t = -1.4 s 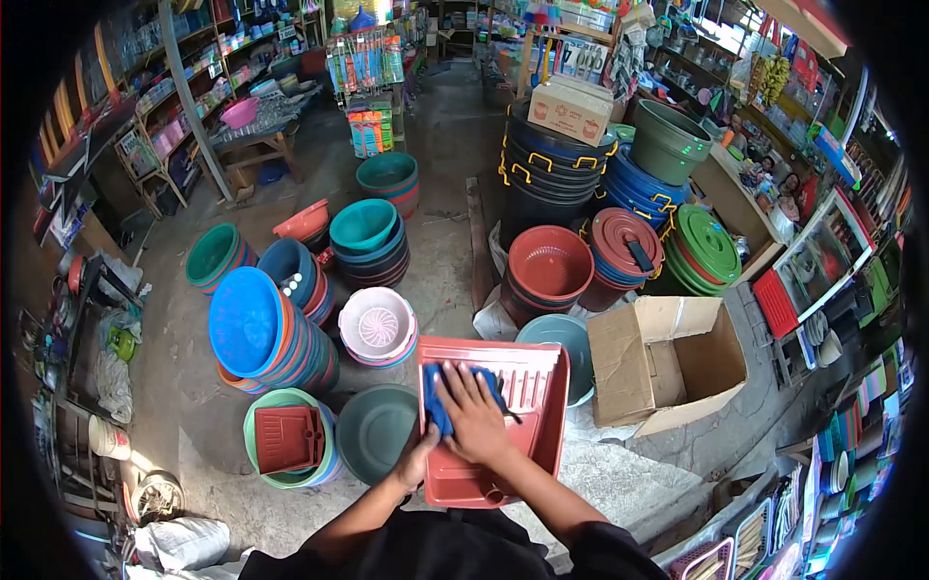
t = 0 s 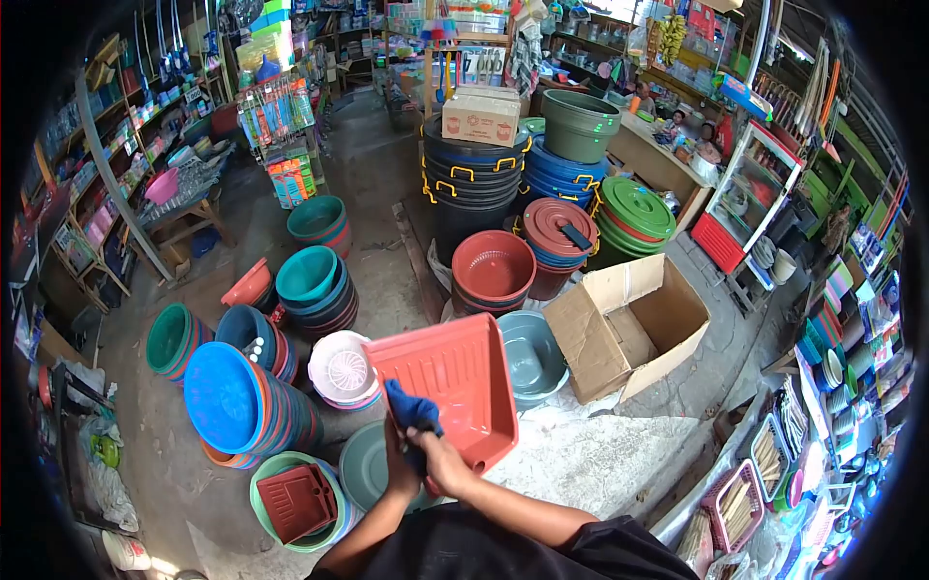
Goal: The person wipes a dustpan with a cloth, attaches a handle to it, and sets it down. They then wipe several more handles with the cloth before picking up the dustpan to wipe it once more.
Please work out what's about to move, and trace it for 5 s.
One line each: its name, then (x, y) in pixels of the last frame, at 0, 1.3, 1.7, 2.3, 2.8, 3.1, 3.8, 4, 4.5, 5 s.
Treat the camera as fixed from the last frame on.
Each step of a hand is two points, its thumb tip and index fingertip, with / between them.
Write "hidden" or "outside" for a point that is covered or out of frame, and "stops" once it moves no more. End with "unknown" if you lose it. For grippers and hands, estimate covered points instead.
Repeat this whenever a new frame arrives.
red plastic dustpan: (447, 394) (437, 428) (451, 435) (481, 419) (479, 433) (475, 396) (479, 396) (474, 400) (498, 404) (544, 426)
blue cloth: (412, 415) (481, 476) (491, 466) (487, 429) (508, 389) (459, 419) (521, 440) (562, 425) (529, 421) (563, 387)
left hand: (409, 427)/(398, 404) (392, 439)/(407, 427) (465, 492)/(463, 452) (459, 439)/(460, 426) (454, 441)/(461, 439) (446, 430)/(449, 425) (409, 403)/(438, 396) (403, 401)/(428, 394) (439, 415)/(458, 407) (502, 429)/(510, 427)
right hand: (411, 433)/(399, 430) (485, 482)/(468, 462) (493, 473)/(479, 459) (493, 453)/(491, 419) (504, 419)/(509, 371) (454, 469)/(447, 415) (502, 470)/(516, 429) (553, 436)/(567, 416) (515, 441)/(530, 408) (546, 407)/(560, 370)

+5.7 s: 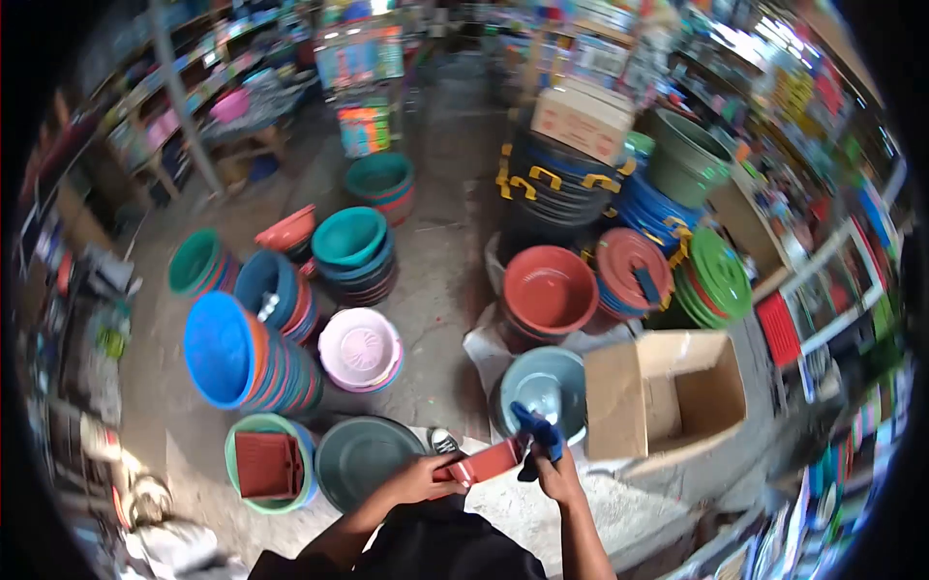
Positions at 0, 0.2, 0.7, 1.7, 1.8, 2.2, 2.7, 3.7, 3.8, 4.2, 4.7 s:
red plastic dustpan: (485, 463) (452, 426) (363, 367) (299, 372) (303, 375) (301, 386) (309, 397) (384, 335) (394, 339) (433, 371) (459, 412)
blue cloth: (537, 434) (496, 401) (369, 377) (290, 324) (288, 321) (315, 272) (434, 270) (652, 376) (662, 387) (722, 404) (726, 444)
long white dustpan handle: hidden hidden (247, 274) (251, 276) (249, 274) (251, 251) (299, 264) (500, 338) (518, 353) (607, 390) (647, 443)
left hand: (466, 490)/(463, 460) (437, 448)/(438, 418) (327, 391)/(342, 392) (308, 379)/(289, 404) (309, 382)/(293, 408) (304, 401)/(295, 417) (305, 420)/(292, 422) (374, 353)/(354, 340) (383, 358)/(361, 344) (423, 390)/(405, 367) (450, 433)/(428, 411)
right hand: (533, 449)/(533, 428) (493, 407)/(491, 395) (380, 391)/(355, 366) (273, 314)/(279, 312) (272, 310)/(278, 309) (306, 263)/(311, 259) (420, 262)/(421, 254) (654, 368)/(653, 354) (662, 381)/(662, 367) (720, 395)/(719, 382) (727, 432)/(726, 421)

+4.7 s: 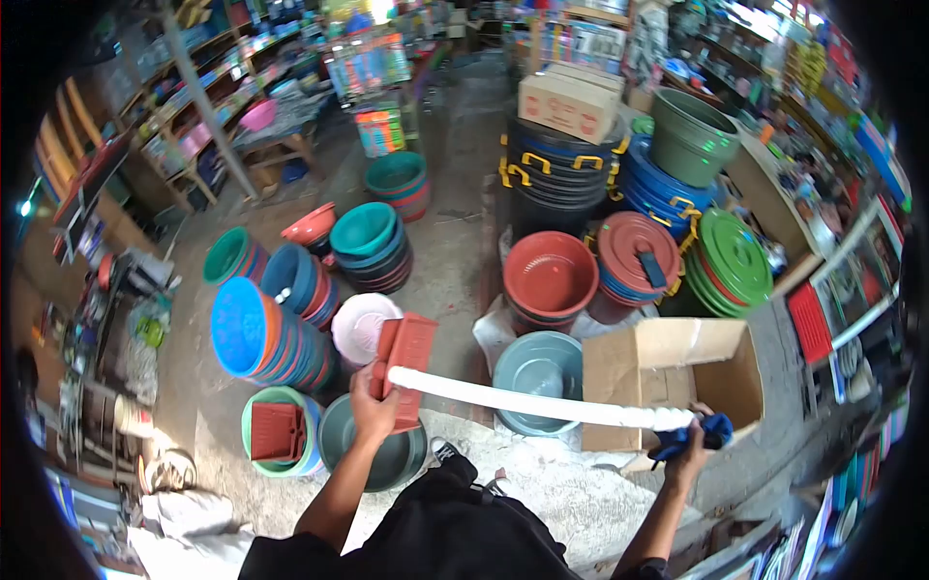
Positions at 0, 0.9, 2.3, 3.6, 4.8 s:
red plastic dustpan: (404, 370) (548, 405) (498, 376) (475, 520) outside
blue cloth: (692, 436) (562, 516) outside outside hidden
long white dustpan handle: (540, 406) (571, 532) (551, 500) outside outside
left hand: (394, 389)/(376, 366) (529, 441)/(542, 413) (480, 388)/(490, 362) (455, 528)/(479, 522) outside
right hand: (694, 421)/(695, 408) (544, 515)/(583, 495) outside outside unknown

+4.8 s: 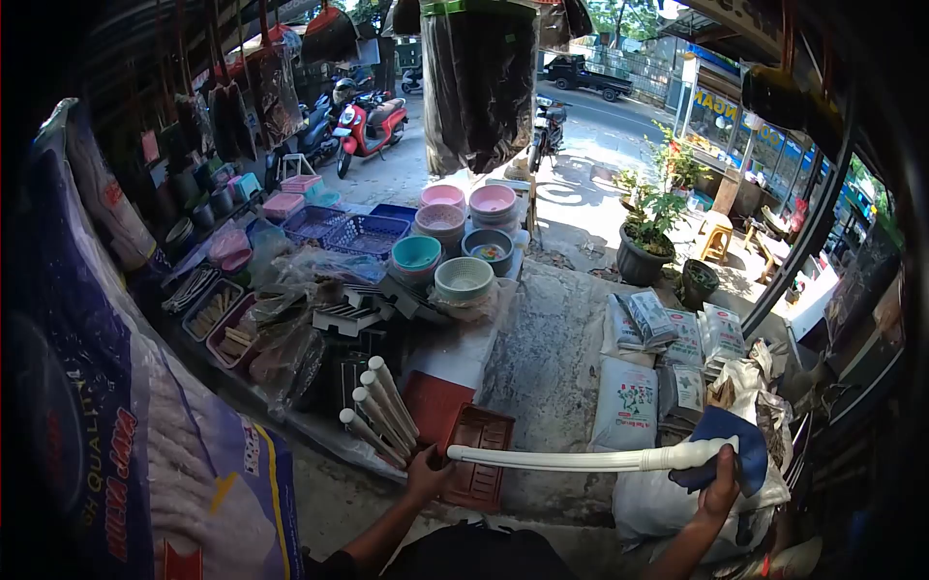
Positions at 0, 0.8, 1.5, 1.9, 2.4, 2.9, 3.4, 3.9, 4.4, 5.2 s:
red plastic dustpan: (475, 457) (427, 384) (441, 393) (439, 401) (441, 406) (432, 400) (432, 400) (432, 400) (432, 400) hidden
blue cloth: (724, 448) (571, 210) (416, 272) (392, 328) (387, 350) (400, 329) (461, 363) (465, 461) outside (331, 548)
long white dustpan handle: (588, 461) (487, 327) (419, 353) (411, 386) (401, 395) (397, 384) (397, 384) (397, 384) (397, 384) hidden
left hand: (454, 462)/(441, 446) (432, 392)/(406, 395) (391, 371)/(364, 357) (392, 381)/(369, 361) (387, 378)/(367, 366) (393, 374)/(367, 360) (457, 375)/(432, 378) (461, 485)/(459, 482) outside outside
right hand: (726, 452)/(720, 437) (560, 220)/(547, 203) (416, 281)/(402, 264) (401, 334)/(382, 317) (383, 354)/(371, 343) (401, 337)/(389, 322) (464, 363)/(457, 358) (485, 438)/(463, 454) outside (326, 552)/(327, 551)

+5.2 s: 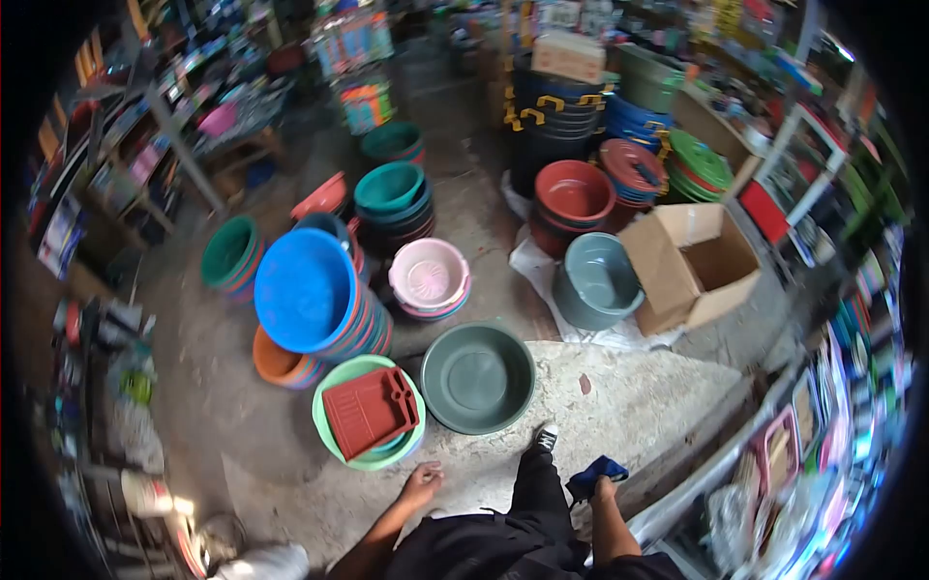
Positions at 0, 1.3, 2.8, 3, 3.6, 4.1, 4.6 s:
blue cloth: (595, 477) (495, 387) (645, 237) (622, 227) (556, 149) (567, 115) (568, 138)
red plastic dustpan: (369, 410) (365, 408) (606, 215) (586, 198) (580, 142) (551, 131) (531, 124)
left hand: (443, 476)/(440, 464) (395, 434)/(400, 441) (595, 239)/(580, 246) (575, 216)/(560, 222) (541, 143)/(545, 149) (519, 128)/(519, 135) (498, 122)/(503, 129)
right hand: (596, 472)/(594, 468) (498, 395)/(496, 392) (640, 255)/(652, 234) (622, 240)/(624, 227) (563, 170)/(546, 142) (565, 135)/(564, 108) (576, 161)/(562, 133)

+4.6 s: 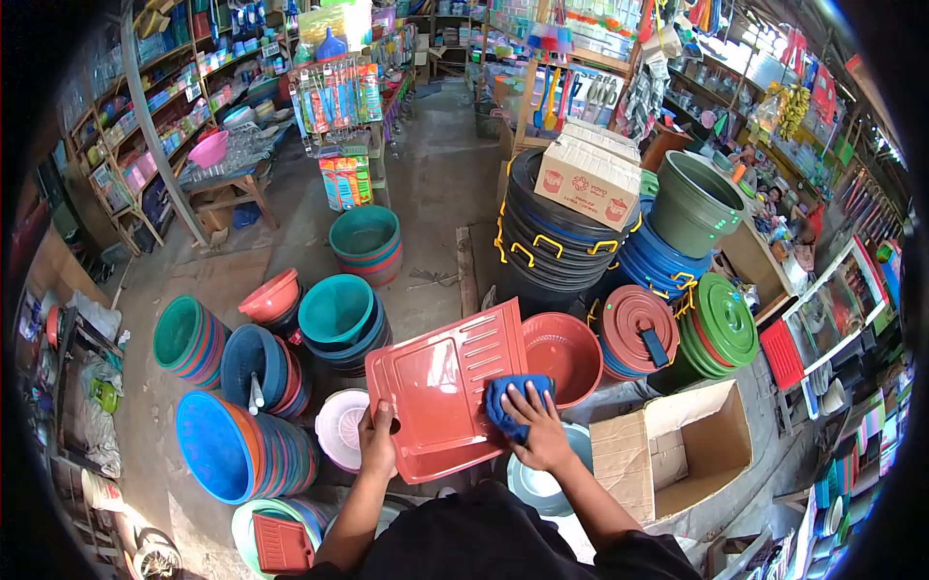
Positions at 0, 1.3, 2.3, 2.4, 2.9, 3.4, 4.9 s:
blue cloth: (514, 403) (597, 356) (527, 436) (535, 435) (461, 439) (533, 371) (465, 446)
red plastic dustpan: (449, 391) (485, 435) (462, 417) (468, 425) (496, 395) (465, 433) (458, 380)
left hand: (382, 402)/(396, 401) (413, 441)/(429, 443) (413, 435)/(404, 408) (428, 486)/(432, 455) (438, 453)/(438, 450) (397, 445)/(398, 467) (429, 394)/(448, 392)
right hand: (512, 444)/(504, 399) (608, 361)/(583, 356) (541, 445)/(529, 427) (547, 448)/(535, 425) (476, 486)/(454, 426) (525, 390)/(526, 356) (470, 495)/(451, 451)

